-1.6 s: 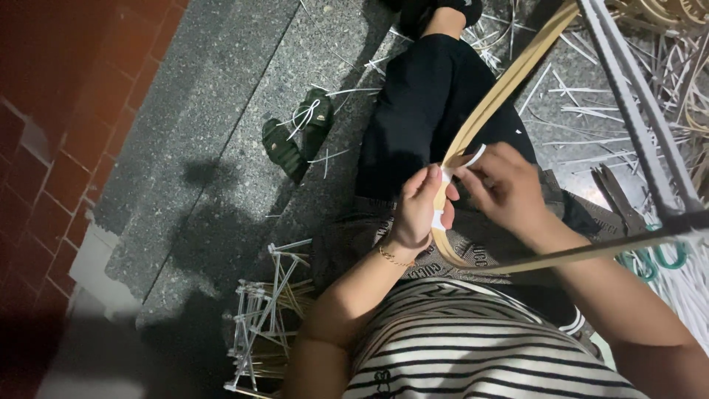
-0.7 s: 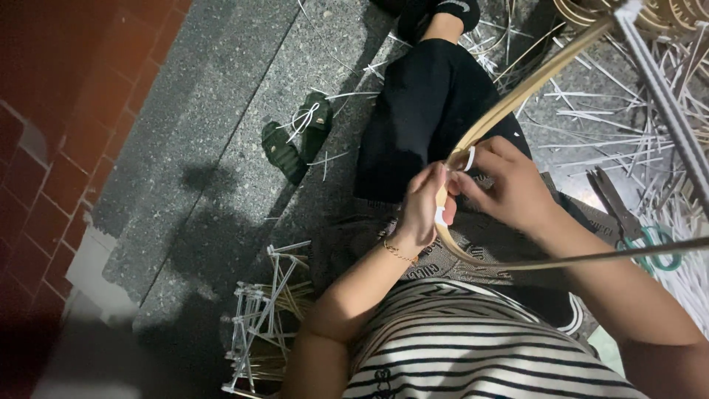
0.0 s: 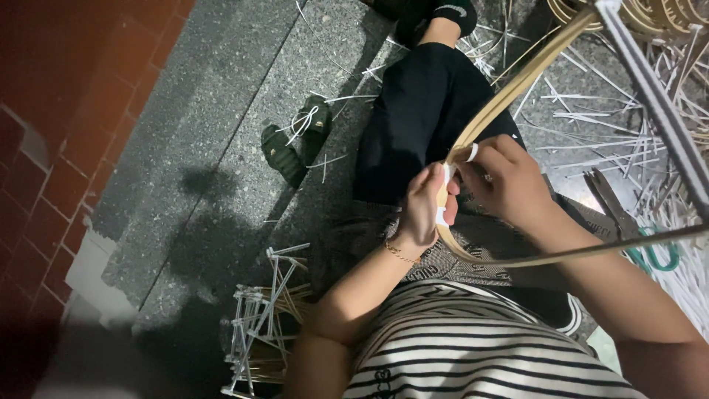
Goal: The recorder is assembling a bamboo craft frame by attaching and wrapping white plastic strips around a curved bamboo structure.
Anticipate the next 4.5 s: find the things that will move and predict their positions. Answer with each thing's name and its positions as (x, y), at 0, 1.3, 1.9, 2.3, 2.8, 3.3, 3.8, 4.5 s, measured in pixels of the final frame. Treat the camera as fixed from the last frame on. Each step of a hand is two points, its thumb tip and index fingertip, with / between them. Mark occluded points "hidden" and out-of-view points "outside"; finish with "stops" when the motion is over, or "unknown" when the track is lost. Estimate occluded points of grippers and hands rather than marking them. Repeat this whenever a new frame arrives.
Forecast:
curved bamboo frame with white crossbar: (490, 113) (429, 143) (416, 99) (416, 92) (390, 92) (368, 130) (416, 221) (442, 191)
white plastic strip: (473, 153) (457, 200) (456, 207) (480, 224) (495, 195) (457, 98) stops
teal-handled scissors: (628, 224) (628, 224) (649, 230) (668, 235) (636, 272) outside (668, 237) (668, 237)
left hand: (434, 165)/(450, 183) (444, 166)/(458, 162) (469, 164)/(481, 165) (488, 162)/(491, 165) (478, 150)/(479, 152) (383, 197)/(375, 184) (351, 231)/(344, 231) (464, 190)/(470, 203)
right hand: (461, 172)/(462, 158) (472, 228)/(458, 207) (625, 243)/(643, 213) (631, 249)/(655, 234) (532, 273)/(562, 229) (610, 250)/(644, 240) (605, 87)/(610, 74) (514, 187)/(516, 171)

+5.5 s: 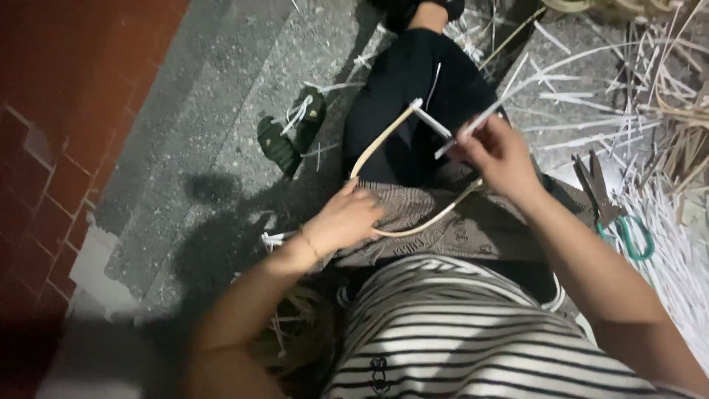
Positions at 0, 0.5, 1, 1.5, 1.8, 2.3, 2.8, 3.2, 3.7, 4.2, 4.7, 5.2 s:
curved bamboo frame with white crossbar: (412, 172) (446, 174) (436, 169) (436, 169) (446, 177) (475, 190) (461, 174) (470, 190) (459, 185) (438, 191) (447, 180) (457, 191)
white plastic strip: (493, 109) (514, 82) (461, 252) (461, 252) (522, 181) (430, 114) (455, 234) (482, 114) (467, 138) (501, 135) (441, 183) (465, 128)
left hand: (384, 239)/(384, 223) (427, 175)/(435, 162) (429, 181)/(424, 153) (432, 181)/(436, 158) (433, 181)/(443, 168) (443, 192)/(450, 175) (436, 177)/(444, 162) (437, 195)/(445, 183) (434, 192)/(442, 171) (434, 201)/(442, 183) (432, 182)/(440, 166) (441, 201)/(442, 180)
right hand: (464, 138)/(464, 135) (477, 126)/(479, 127) (444, 197)/(460, 203) (444, 194)/(454, 200) (457, 170)/(465, 163) (470, 174)/(452, 170) (450, 216)/(446, 207) (459, 149)/(463, 167) (471, 155)/(477, 160) (463, 176)/(460, 177) (476, 215)/(465, 192) (451, 142)/(450, 159)

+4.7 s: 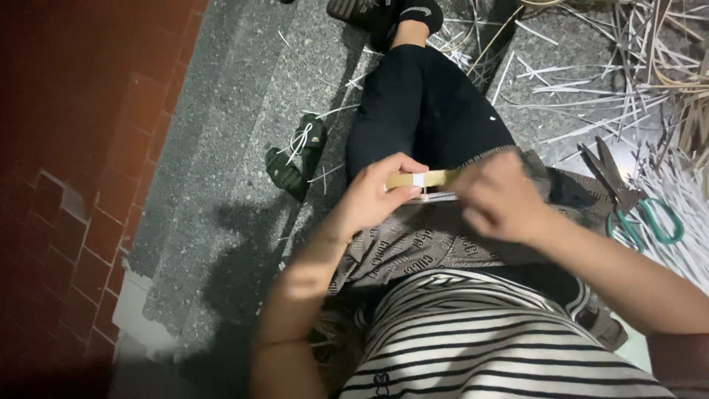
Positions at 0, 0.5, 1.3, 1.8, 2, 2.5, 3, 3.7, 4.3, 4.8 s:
curved bamboo frame with white crossbar: (432, 180) (442, 189) (385, 117) (394, 122) (438, 138) (452, 97) (455, 103) (449, 107) (488, 132) (355, 105)
white plastic strip: (427, 184) (438, 128) (370, 116) (423, 157) (413, 170) (444, 144) (441, 146) (433, 152) (425, 169) (448, 191)
left hand: (418, 184)/(423, 168) (429, 201)/(425, 180) (327, 133)/(339, 131) (378, 168)/(396, 160) (408, 167)/(418, 162) (404, 168)/(426, 174) (413, 168)/(433, 172) (413, 166)/(434, 171) (417, 166)/(437, 169) (423, 151)/(440, 149)
right hand: (467, 208)/(450, 188) (428, 144)/(432, 160) (509, 202)/(493, 212) (454, 170)/(454, 171) (464, 168)/(464, 164) (438, 159)/(438, 148) (434, 162)/(439, 153) (440, 172)/(443, 162) (441, 204)/(421, 194) (542, 189)/(541, 184)

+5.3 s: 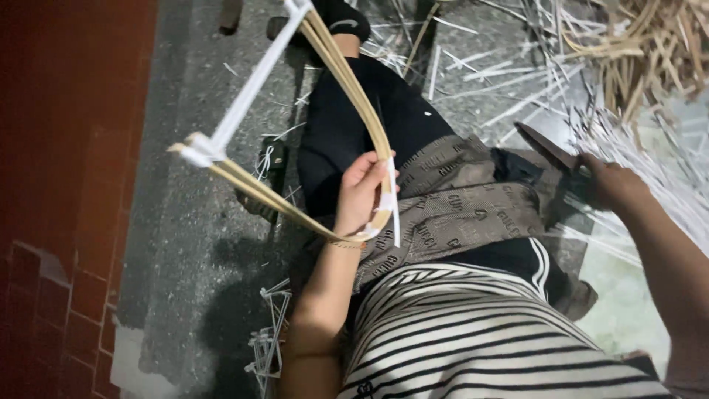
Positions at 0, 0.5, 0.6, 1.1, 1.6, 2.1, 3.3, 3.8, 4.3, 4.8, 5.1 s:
curved bamboo frame with white crossbar: (299, 139) (289, 153) (287, 155) (325, 154) (396, 115) (412, 166) (246, 265) (264, 254) (289, 239) stops
teal-handled scissors: (571, 164) (501, 206) (496, 205) (486, 191) (554, 158) stops
pair of curved bamboo frames with white crossbars: hidden hidden hidden hidden hidden hidden hidden hidden (584, 22) (611, 19) (564, 25)
left hand: (383, 162)/(391, 152) (382, 160)/(391, 158) (381, 160)/(392, 157) (392, 167)/(401, 165) (384, 160)/(389, 163) (351, 161)/(345, 155) (242, 295)/(245, 301) (274, 257)/(267, 264) (277, 226)/(268, 230) (313, 201)/(303, 202) (329, 179)/(318, 172)
right hand: (586, 191)/(578, 161) (508, 235)/(505, 190) (507, 235)/(503, 189) (485, 213)/(497, 178) (497, 164)/(503, 120) (474, 156)/(462, 131) (427, 153)/(424, 123) (499, 107)/(505, 101) (558, 73)/(567, 77) (589, 58)/(589, 63) (583, 81)/(593, 81)

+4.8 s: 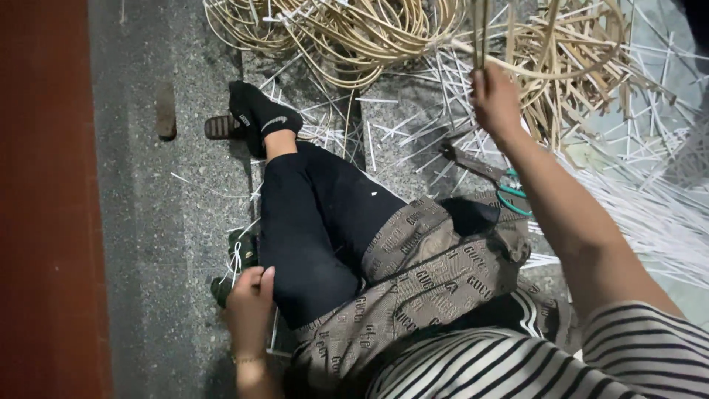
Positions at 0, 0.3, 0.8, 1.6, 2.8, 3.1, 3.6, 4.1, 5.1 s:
pair of curved bamboo frames with white crossbars: (481, 44) (443, 58) (390, 206) (328, 206) (332, 214) (331, 214) (331, 210) (317, 180) (322, 196)
left hand: (270, 271)/(262, 274) (274, 246)/(264, 242) (318, 226)/(302, 196) (267, 273)/(292, 249) (295, 265)/(291, 246) (294, 263)/(291, 246) (296, 266)/(292, 247) (268, 242)/(257, 218) (291, 259)/(285, 249)
right hand: (477, 78)/(479, 81) (475, 98)/(485, 96) (388, 184)/(396, 168) (360, 210)/(357, 205) (364, 211)/(360, 204) (366, 215)/(354, 196) (366, 216)/(359, 200) (354, 187)/(352, 181) (357, 211)/(349, 199)

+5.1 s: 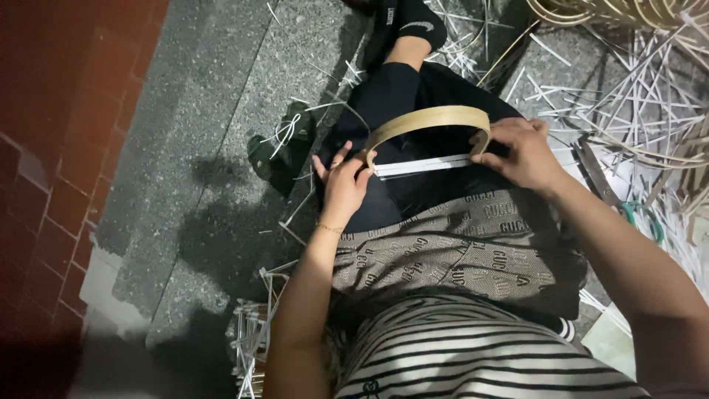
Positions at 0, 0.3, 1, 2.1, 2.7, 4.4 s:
teal-handled scissors: (615, 202) (615, 202) (615, 202) (615, 202) (645, 216) (662, 190)
pair of curved bamboo frames with white crossbars: (430, 127) (429, 136) (413, 138) (420, 125) stops
white plastic strip: hidden hidden hidden (588, 251) (534, 216) (473, 174)
left hand: (371, 170)/(372, 156) (377, 160)/(373, 140) (374, 134)/(383, 120) (557, 213)/(553, 225) (511, 190)/(516, 184) (403, 160)/(404, 163)
right hand: (473, 166)/(473, 149) (477, 168)/(478, 150) (499, 173)/(512, 140) (625, 218)/(629, 210) (616, 238)/(659, 214) (557, 188)/(542, 186)

